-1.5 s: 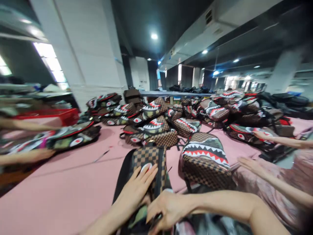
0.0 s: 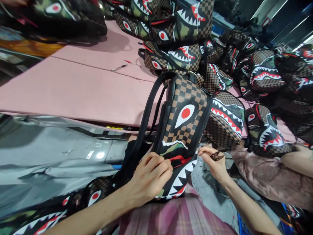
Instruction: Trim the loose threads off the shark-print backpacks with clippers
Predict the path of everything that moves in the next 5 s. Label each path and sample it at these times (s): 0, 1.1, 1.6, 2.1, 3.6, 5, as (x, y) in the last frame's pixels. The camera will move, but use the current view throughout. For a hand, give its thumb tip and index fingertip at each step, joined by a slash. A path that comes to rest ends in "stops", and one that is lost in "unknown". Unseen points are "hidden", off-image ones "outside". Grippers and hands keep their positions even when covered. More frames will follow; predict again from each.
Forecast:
checkered and camo shark-print backpack: (179, 134) (168, 133) (169, 133) (169, 136) (168, 139) (164, 144)
small metal thread clippers: (217, 156) (181, 189) (179, 188) hidden hidden hidden
left hand: (166, 167)/(171, 170) (149, 174)/(156, 172) (153, 168)/(157, 172) (159, 170)/(161, 173) (157, 170)/(159, 177) (154, 159)/(152, 162)
right hand: (202, 153)/(199, 150) (178, 174)/(173, 176) (179, 172)/(173, 173) (174, 161)/(177, 164) (176, 154)/(175, 154) (167, 157)/(171, 160)

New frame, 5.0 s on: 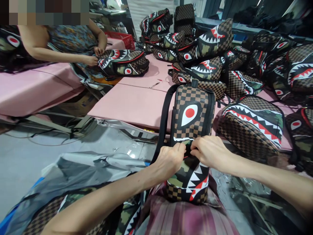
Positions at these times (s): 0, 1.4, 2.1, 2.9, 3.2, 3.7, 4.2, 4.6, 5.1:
checkered and camo shark-print backpack: (191, 140) (193, 135) (189, 143) (191, 136) (193, 136) (189, 132) (190, 137) (188, 142) (192, 146)
small metal thread clippers: hidden (212, 142) (188, 134) (213, 157) (213, 181) (212, 170) (199, 154) (210, 142) (218, 142)
left hand: (182, 151)/(181, 155) (165, 125)/(165, 125) (186, 124)/(199, 113) (191, 156)/(189, 153) (186, 161)/(193, 164) (183, 155)/(191, 155) (185, 125)/(176, 116) (183, 123)/(177, 120) (189, 121)/(183, 120)
right hand: (194, 151)/(197, 154) (215, 136)/(202, 128) (193, 136)/(190, 133) (206, 153)/(203, 153) (208, 165)/(205, 168) (205, 157)/(201, 155) (201, 143)/(194, 143) (198, 144)/(201, 131) (208, 141)/(208, 130)

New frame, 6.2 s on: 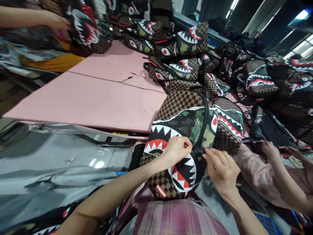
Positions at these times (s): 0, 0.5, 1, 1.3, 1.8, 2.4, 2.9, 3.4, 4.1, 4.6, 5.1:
checkered and camo shark-print backpack: (179, 142) (184, 143) (184, 144) (184, 144) (184, 144) (183, 144) (185, 144) (176, 146) (184, 104) (178, 108) (157, 94)
small metal thread clippers: (201, 151) (210, 154) (209, 153) (210, 154) (208, 153) (207, 152) (225, 153) (192, 138) (206, 128) (206, 121) (206, 116)
left hand: (188, 147)/(191, 149) (197, 147)/(199, 150) (197, 148)/(198, 150) (197, 148)/(198, 151) (197, 148)/(198, 151) (197, 148)/(198, 150) (195, 149)/(197, 152) (175, 98)/(166, 84) (163, 120)/(158, 103) (148, 124)/(145, 107) (83, 13)/outside
right hand: (206, 155)/(205, 151) (215, 158)/(214, 154) (213, 157)/(211, 152) (216, 157)/(214, 153) (214, 158)/(211, 152) (216, 156)/(212, 153) (224, 147)/(229, 142) (185, 135)/(191, 144) (202, 116)/(206, 97) unknown

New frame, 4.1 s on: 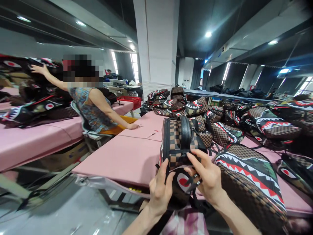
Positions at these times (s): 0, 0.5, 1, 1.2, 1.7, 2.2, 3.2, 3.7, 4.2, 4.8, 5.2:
checkered and camo shark-print backpack: (181, 160) (180, 161) (165, 154) (165, 156) (173, 161) (167, 163) (154, 159) (153, 160) (157, 154) (159, 158) (161, 157)
small metal thread clippers: (196, 179) (196, 173) (197, 168) (197, 166) (201, 179) (198, 172) (191, 139) (185, 118) (171, 115) stops
left hand: (169, 173)/(164, 161) (158, 176)/(158, 162) (142, 130)/(142, 123) (144, 144)/(147, 134) (140, 143)/(139, 140) (184, 144)/(182, 144) (162, 142)/(162, 133) (163, 146)/(162, 129) (168, 140)/(163, 131) (160, 158)/(153, 158) (162, 154)/(166, 142)

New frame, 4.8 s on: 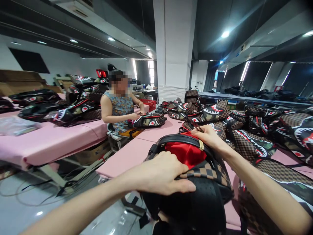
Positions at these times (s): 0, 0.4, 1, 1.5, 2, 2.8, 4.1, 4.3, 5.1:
checkered and camo shark-print backpack: (190, 186) (192, 186) (193, 179) (192, 177) (198, 188) (206, 229) (196, 219) (199, 223) (197, 220)
small metal thread clippers: (198, 129) (201, 130) (221, 127) (232, 175) (236, 161) hidden outside outside (204, 212)
left hand: (192, 189)/(182, 184) (195, 184)/(197, 164) (171, 131)/(179, 127) (176, 127)/(182, 122) (169, 169)/(171, 174) (195, 145)/(207, 153) (187, 195)/(194, 197) (187, 195)/(194, 199) (184, 204)/(184, 208)
right hand: (192, 134)/(195, 139) (193, 135)/(195, 141) (213, 125)/(210, 133) (219, 169)/(219, 177) (224, 161)/(216, 156) (238, 145)/(238, 152) outside (218, 212)/(214, 211) (201, 214)/(202, 210)

